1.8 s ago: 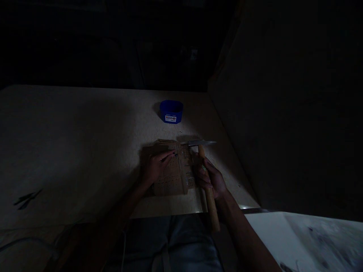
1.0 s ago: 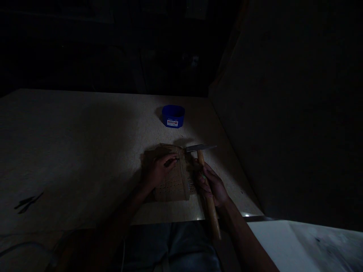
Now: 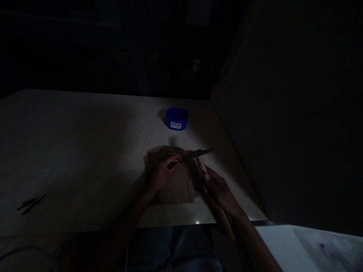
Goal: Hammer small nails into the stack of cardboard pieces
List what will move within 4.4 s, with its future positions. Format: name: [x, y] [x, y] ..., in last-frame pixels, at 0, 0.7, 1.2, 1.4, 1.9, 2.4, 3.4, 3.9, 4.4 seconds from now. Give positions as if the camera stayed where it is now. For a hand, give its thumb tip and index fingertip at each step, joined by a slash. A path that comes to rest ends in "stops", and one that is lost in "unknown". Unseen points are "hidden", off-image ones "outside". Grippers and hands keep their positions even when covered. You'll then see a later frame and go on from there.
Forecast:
wooden-handled hammer: [210, 187] [201, 182] [202, 182] [201, 180] [207, 184] [205, 185] [208, 188] [215, 188] [213, 189]
left hand: [178, 163]/[179, 156] [177, 164]/[179, 155] [177, 164]/[178, 157] [176, 164]/[178, 157] [176, 163]/[179, 155] [181, 163]/[181, 161] [178, 165]/[177, 154] [117, 179]/[117, 173] [32, 211]/[38, 207]
right hand: [204, 175]/[196, 168] [193, 176]/[187, 169] [193, 173]/[188, 165] [192, 172]/[187, 165] [197, 169]/[190, 163] [201, 165]/[196, 162] [202, 165]/[196, 163] [212, 167]/[204, 163] [208, 172]/[202, 164]

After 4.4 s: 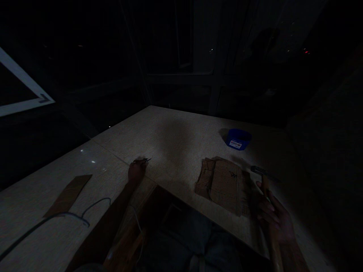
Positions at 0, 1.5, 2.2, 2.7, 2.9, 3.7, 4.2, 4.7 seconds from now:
wooden-handled hammer: [269, 215] [265, 212] [264, 210] [263, 209] [264, 209] [264, 208] stops
small dark nail: [143, 161] hidden [232, 171] stops
left hand: [147, 163]/[147, 162] [222, 165]/[226, 166] [230, 171]/[234, 173] [230, 171]/[230, 169] [231, 171]/[230, 168] [228, 171]/[229, 167] [228, 172]/[231, 167] [230, 172]/[232, 171]
right hand: [266, 194]/[260, 185] [266, 190]/[257, 183] [263, 190]/[255, 182] [262, 189]/[255, 183] [263, 189]/[255, 183] [261, 188]/[253, 182] [258, 188]/[251, 182] [257, 188]/[249, 182]

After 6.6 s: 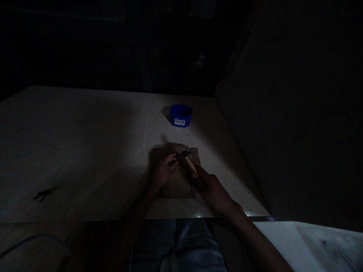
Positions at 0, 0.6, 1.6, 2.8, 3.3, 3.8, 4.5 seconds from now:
wooden-handled hammer: [200, 179] [204, 179] [205, 185] [218, 188] [217, 188] [216, 188] [213, 187]
small dark nail: hidden hidden hidden hidden hidden [33, 197] [174, 156]
left hand: [178, 161]/[178, 155] [179, 161]/[179, 155] [183, 159]/[181, 145] [66, 195]/[63, 187] unknown
right hand: [195, 174]/[190, 166] [195, 170]/[191, 162] [203, 166]/[201, 169] [214, 168]/[210, 161] [212, 171]/[208, 163] [212, 170]/[206, 162] [209, 168]/[204, 163]

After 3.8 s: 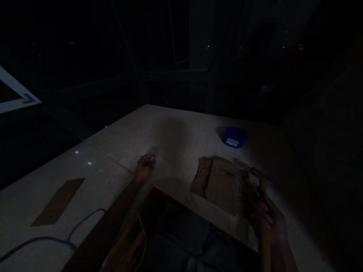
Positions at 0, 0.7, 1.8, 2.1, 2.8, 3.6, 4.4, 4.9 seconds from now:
wooden-handled hammer: [264, 218] [260, 213] [253, 209] [252, 209] [257, 205] [253, 201] [242, 203] [241, 205]
small dark nail: [145, 157] [222, 167] [225, 171] [224, 172] hidden hidden hidden [228, 174]
left hand: [155, 157]/[154, 159] [224, 167]/[223, 168] [222, 170]/[225, 173] [221, 170]/[225, 173] [223, 173]/[226, 174] [223, 173]/[226, 175] [228, 177]/[229, 171] [227, 174]/[228, 174]
right hand: [262, 196]/[256, 187] [259, 191]/[254, 185] [252, 188]/[246, 185] [251, 188]/[246, 185] [248, 191]/[243, 181] [239, 185]/[235, 178] [243, 184]/[238, 184] [242, 185]/[239, 185]

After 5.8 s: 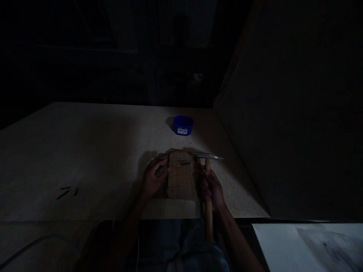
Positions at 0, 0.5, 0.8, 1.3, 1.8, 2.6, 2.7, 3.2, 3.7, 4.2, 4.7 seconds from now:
wooden-handled hammer: [208, 192] [215, 194] [213, 193] [212, 194] [212, 197] [209, 195] [208, 195] [207, 193] [203, 192] stops
small dark nail: [62, 194] [57, 198] [54, 200] [48, 204] [60, 196] [130, 176] [142, 168] [176, 157] [179, 161] stops
left hand: [168, 168]/[167, 161] [76, 198]/[76, 189] [58, 202]/[62, 199] [54, 201]/[60, 199] [78, 193]/[83, 190] [132, 177]/[132, 176] [144, 171]/[144, 168] [178, 158]/[175, 158] [179, 161]/[178, 161] [178, 162]/[180, 164] [177, 162]/[181, 164]
right hand: [206, 172]/[203, 168] [213, 175]/[210, 167] [210, 176]/[207, 168] [209, 177]/[205, 170] [208, 178]/[203, 170] [204, 177]/[201, 171] [204, 177]/[201, 171] [203, 175]/[199, 171] [199, 175]/[197, 172] stops

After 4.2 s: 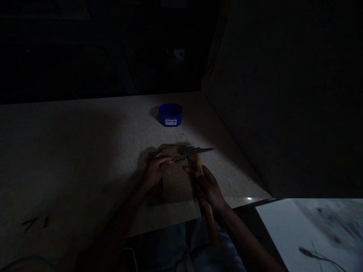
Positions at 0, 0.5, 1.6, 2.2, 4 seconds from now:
wooden-handled hammer: [204, 188] [204, 190] [210, 189] [199, 184] [202, 201]
right hand: [196, 171]/[192, 169] [196, 171]/[193, 168] [196, 176]/[191, 164] [187, 177]/[184, 168] [199, 181]/[195, 183]

